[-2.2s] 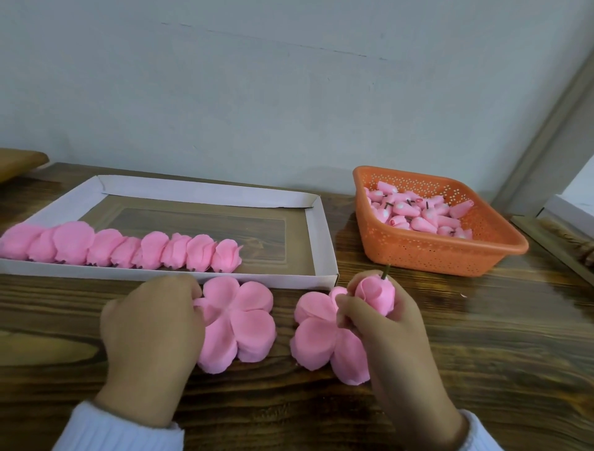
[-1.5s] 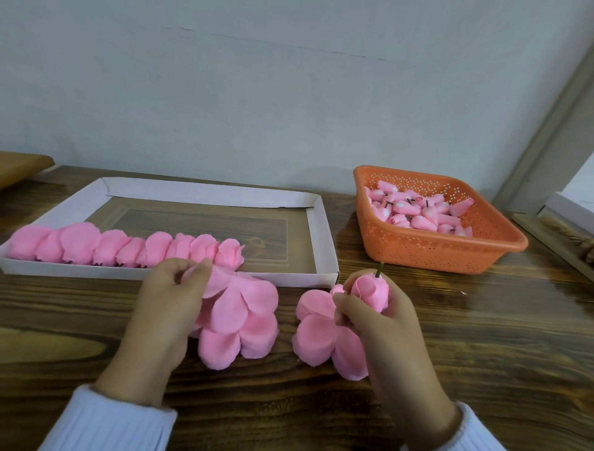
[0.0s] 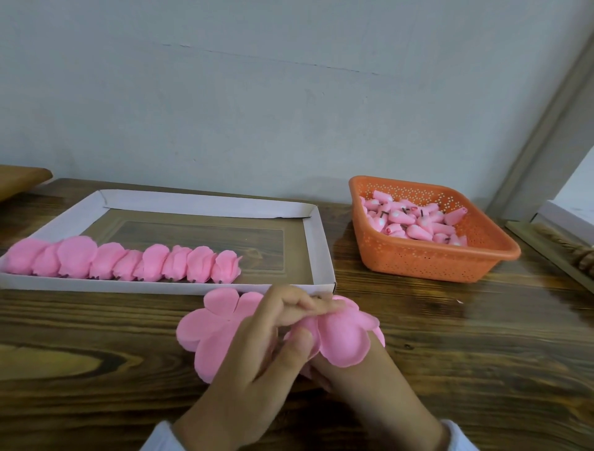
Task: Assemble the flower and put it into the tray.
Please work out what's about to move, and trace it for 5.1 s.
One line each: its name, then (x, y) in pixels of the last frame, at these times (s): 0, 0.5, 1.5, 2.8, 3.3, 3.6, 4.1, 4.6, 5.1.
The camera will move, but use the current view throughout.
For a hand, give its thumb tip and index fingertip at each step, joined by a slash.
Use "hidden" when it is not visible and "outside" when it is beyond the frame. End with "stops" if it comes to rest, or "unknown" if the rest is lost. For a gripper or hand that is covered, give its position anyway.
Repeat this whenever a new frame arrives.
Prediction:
pink foam rose: hidden hidden (311, 339) (304, 353) (313, 357) (318, 349) (317, 339) (292, 333) (279, 311)
pink five-petal foam sheet: (336, 328) (331, 334) (314, 336) (306, 356) (313, 357) (318, 349) (317, 339) hidden hidden
left hand: (318, 319)/(330, 303) (325, 318)/(317, 296) (302, 305)/(282, 245) (332, 359)/(311, 249) (345, 387)/(336, 278) (342, 381)/(343, 298) (345, 384)/(313, 269) (348, 365)/(347, 293) (341, 328)/(311, 300)

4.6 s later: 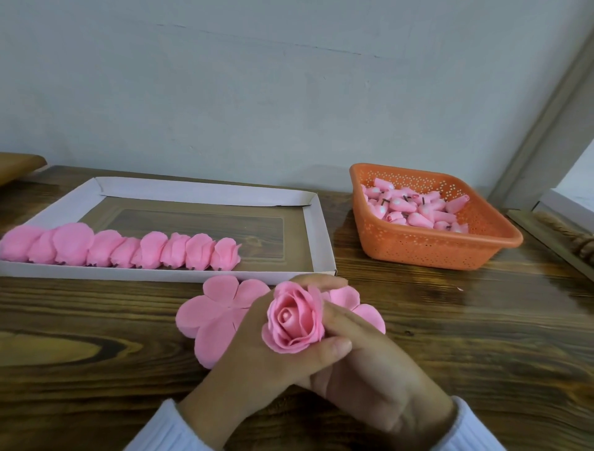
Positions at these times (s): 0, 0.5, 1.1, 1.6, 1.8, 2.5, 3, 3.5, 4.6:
pink foam rose: (293, 318) (280, 296) (305, 313) (307, 314) (300, 305) (307, 310) (307, 313) (308, 312) (305, 316)
left hand: (350, 349)/(349, 277) (343, 313)/(312, 286) (340, 338)/(337, 289) (343, 346)/(335, 297) (340, 342)/(329, 296) (330, 351)/(343, 318) (319, 334)/(344, 309) (315, 326)/(340, 308) (354, 362)/(347, 311)
right hand: (297, 299)/(268, 298) (319, 289)/(310, 284) (319, 307)/(310, 301) (321, 298)/(321, 278) (338, 294)/(333, 285) (329, 319)/(319, 311) (331, 325)/(316, 315) (335, 319)/(326, 317) (338, 313)/(324, 308)

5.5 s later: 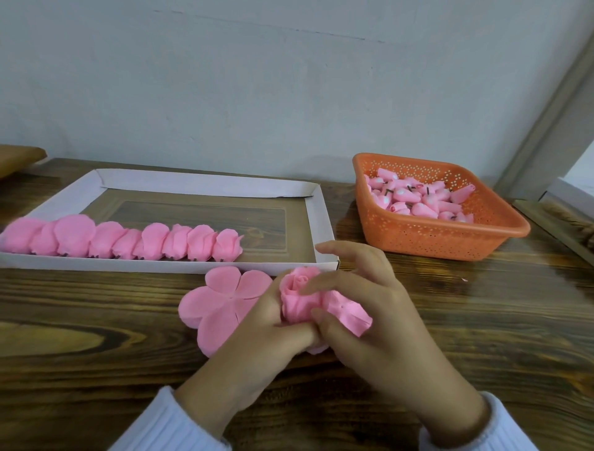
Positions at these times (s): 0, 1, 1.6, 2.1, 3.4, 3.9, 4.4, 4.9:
pink foam rose: (301, 295) (303, 295) (304, 295) (306, 292) (308, 293) (302, 295) (312, 299) (309, 291)
left hand: (326, 338)/(332, 279) (321, 324)/(324, 275) (323, 345)/(336, 279) (307, 325)/(339, 279) (333, 328)/(323, 274) (322, 317)/(325, 278) (306, 320)/(348, 274) (307, 293)/(337, 272)
right hand: (313, 309)/(295, 289) (306, 307)/(296, 287) (322, 315)/(307, 308) (309, 321)/(297, 314) (304, 311)/(305, 280) (299, 307)/(287, 294) (322, 311)/(314, 309) (309, 311)/(301, 303)

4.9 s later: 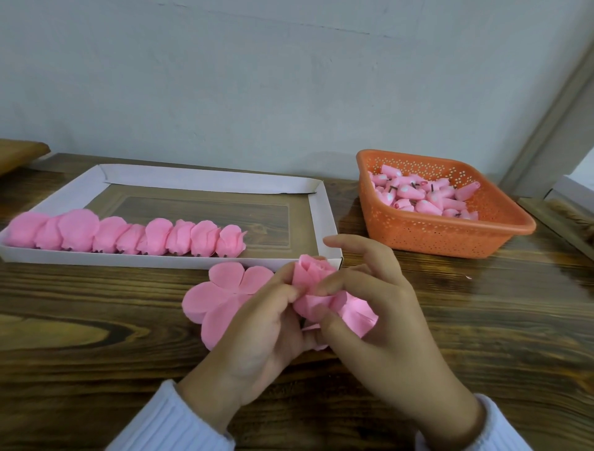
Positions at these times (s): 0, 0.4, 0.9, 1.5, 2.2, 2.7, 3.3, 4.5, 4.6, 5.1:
pink foam rose: (314, 286) (315, 287) (305, 297) (285, 290) (279, 282) (285, 284) (283, 289) (301, 314) (290, 305) (294, 305)
left hand: (311, 289)/(342, 268) (320, 289)/(341, 270) (338, 336)/(334, 281) (328, 304)/(315, 282) (328, 295)/(324, 283) (336, 297)/(328, 284) (337, 297)/(328, 295) (357, 307)/(354, 314) (350, 305)/(332, 312) (351, 310)/(328, 314)
right hand: (313, 307)/(306, 299) (313, 300)/(315, 292) (310, 292)/(290, 263) (336, 279)/(312, 254) (298, 290)/(264, 287) (298, 294)/(274, 281) (302, 292)/(265, 276) (302, 290)/(266, 284) (300, 295)/(263, 282) (301, 302)/(269, 284)

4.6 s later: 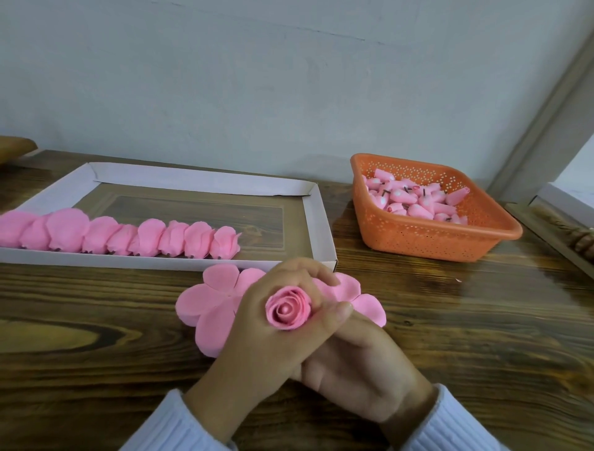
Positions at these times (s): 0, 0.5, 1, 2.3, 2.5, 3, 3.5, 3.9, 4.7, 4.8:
pink foam rose: (288, 308) (291, 308) (296, 311) (271, 293) (278, 292) (274, 293) (267, 292) (272, 293) stops
left hand: (347, 308)/(329, 315) (348, 313)/(325, 317) (330, 300)/(325, 296) (320, 285)/(331, 284) (331, 296)/(333, 299) (322, 284)/(338, 292) (315, 286)/(329, 289) (325, 290)/(323, 292) (325, 289)/(333, 283) (324, 289)/(331, 299)
right hand: (297, 298)/(259, 285) (298, 305)/(266, 286) (326, 295)/(296, 250) (293, 299)/(266, 286) (296, 300)/(266, 294) (297, 298)/(267, 291) (295, 304)/(268, 290) (295, 302)/(262, 307) (296, 303)/(267, 313) (292, 299)/(268, 317)

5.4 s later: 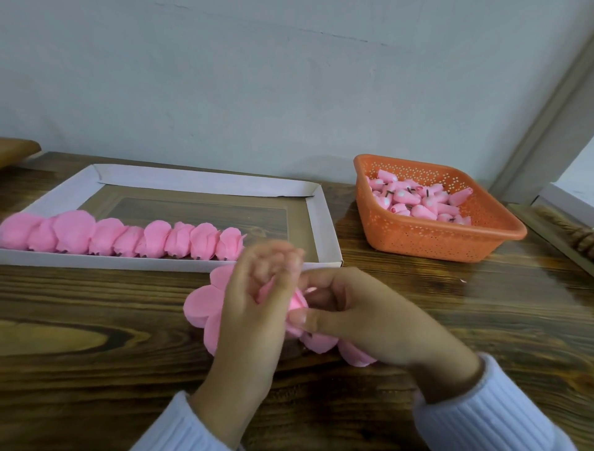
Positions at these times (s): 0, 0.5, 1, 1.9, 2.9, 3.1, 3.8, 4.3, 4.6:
pink foam rose: (290, 302) (265, 226) (243, 239) (253, 243) stops
small pink foam bud: hidden hidden hidden hidden hidden hidden (466, 168) (408, 200) (377, 260)
left hand: (297, 261)/(301, 254) (256, 263)/(254, 249) (257, 266)/(251, 251) (298, 275)/(300, 268) (339, 339)/(334, 329) (339, 370)/(337, 338) (328, 316)/(328, 325) (330, 319)/(320, 329) (327, 325)/(317, 333)
right hand: (288, 317)/(279, 309) (268, 229)/(269, 228) (246, 241)/(249, 245) (438, 203)/(443, 212) (442, 218)/(452, 209) (439, 218)/(455, 204) (469, 160)/(470, 179) (412, 190)/(398, 194) (383, 256)/(356, 264)

